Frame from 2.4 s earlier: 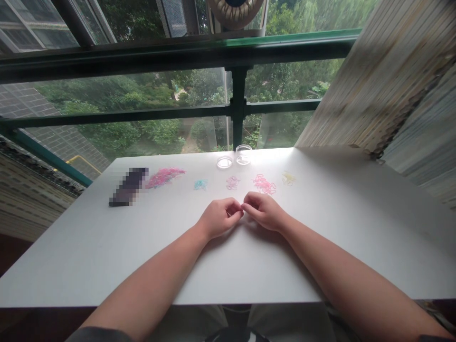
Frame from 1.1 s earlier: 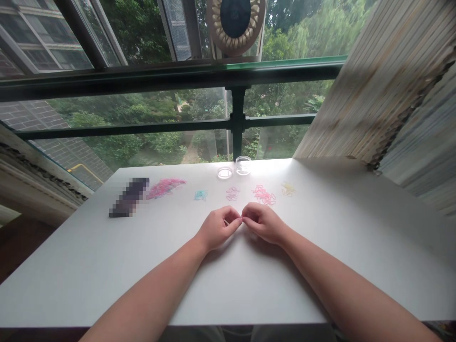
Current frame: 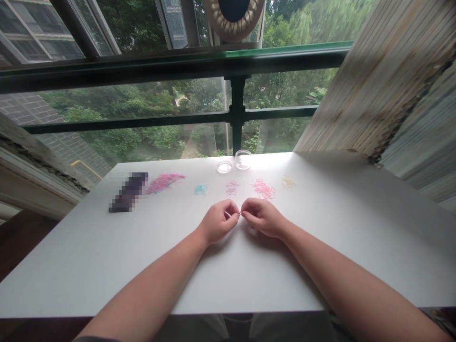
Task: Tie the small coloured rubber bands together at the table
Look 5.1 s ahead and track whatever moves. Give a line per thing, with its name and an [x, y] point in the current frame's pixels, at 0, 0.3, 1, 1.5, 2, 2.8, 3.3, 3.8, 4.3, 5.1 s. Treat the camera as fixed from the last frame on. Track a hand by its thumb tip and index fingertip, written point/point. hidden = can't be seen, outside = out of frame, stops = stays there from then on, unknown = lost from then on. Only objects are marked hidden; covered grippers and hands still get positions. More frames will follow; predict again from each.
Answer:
small purple-pink rubber band: [240, 213] [240, 213] [239, 210] [230, 185] [231, 182] [229, 183] hidden hidden hidden hidden
left hand: [239, 215]/[238, 217] [238, 216]/[238, 217] [239, 211]/[238, 213] [228, 187]/[228, 188] [230, 184]/[230, 184] [228, 181]/[229, 181] [228, 186]/[233, 184] [232, 187]/[232, 186] [230, 185]/[235, 185] [226, 187]/[235, 181]

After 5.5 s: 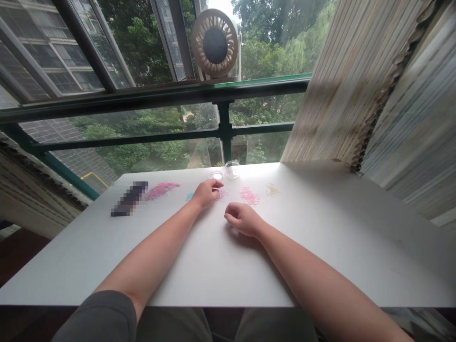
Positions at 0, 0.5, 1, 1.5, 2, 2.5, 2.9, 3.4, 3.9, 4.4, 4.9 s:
small pink rubber band: hidden hidden hidden hidden hidden hidden [167, 196] [195, 193] [221, 202] [223, 208] [224, 211]
left hand: [216, 192]/[223, 187] [211, 195]/[209, 193] [219, 211]/[210, 219] [217, 214]/[215, 219] [170, 208]/[170, 208] [167, 198]/[169, 195] [166, 196]/[168, 196] [194, 193]/[196, 194] [219, 201]/[221, 200] [223, 206]/[222, 201] [225, 211]/[224, 207]

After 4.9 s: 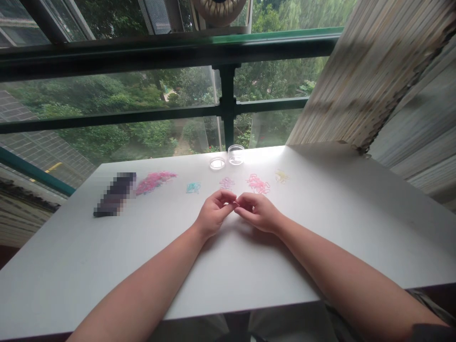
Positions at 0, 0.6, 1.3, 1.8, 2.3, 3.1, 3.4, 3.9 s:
right hand: [237, 210]/[240, 211] [240, 208]/[243, 211] [241, 205]/[241, 207] [241, 206]/[241, 207] [243, 205]/[244, 206] stops

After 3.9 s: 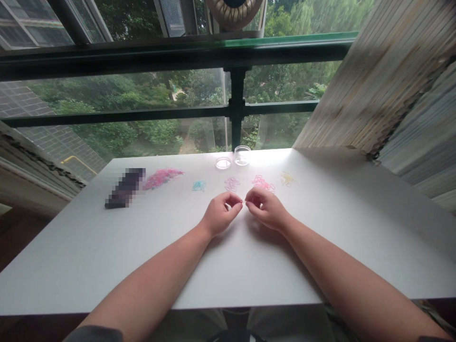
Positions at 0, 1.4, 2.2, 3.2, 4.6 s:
small pink rubber band: [244, 200] [269, 187] hidden hidden hidden
left hand: [242, 205]/[242, 205] [241, 205]/[240, 205] [242, 206]/[241, 206] [243, 209]/[243, 209] [181, 181]/[180, 178]
right hand: [250, 206]/[249, 205] [272, 187]/[269, 188] [272, 188]/[268, 184] [261, 188]/[263, 197] [246, 207]/[249, 213]

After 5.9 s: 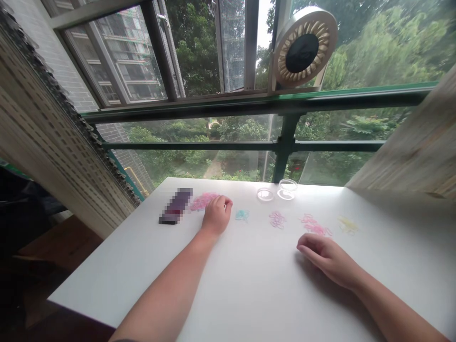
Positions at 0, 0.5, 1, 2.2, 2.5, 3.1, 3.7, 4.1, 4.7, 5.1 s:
small pale pink rubber band: [232, 204] [264, 225] [297, 240] [295, 248] stops
left hand: [229, 204]/[231, 206] [263, 227]/[260, 226] [296, 243]/[293, 242] [293, 247]/[289, 246] [293, 246]/[289, 244] [291, 245]/[289, 245] [294, 252]/[293, 251] stops
right hand: [300, 247]/[303, 256] [299, 250]/[301, 257] [302, 248]/[298, 242] [301, 252]/[299, 253] [301, 253]/[300, 255] [302, 251]/[298, 252] [303, 250]/[300, 252] stops

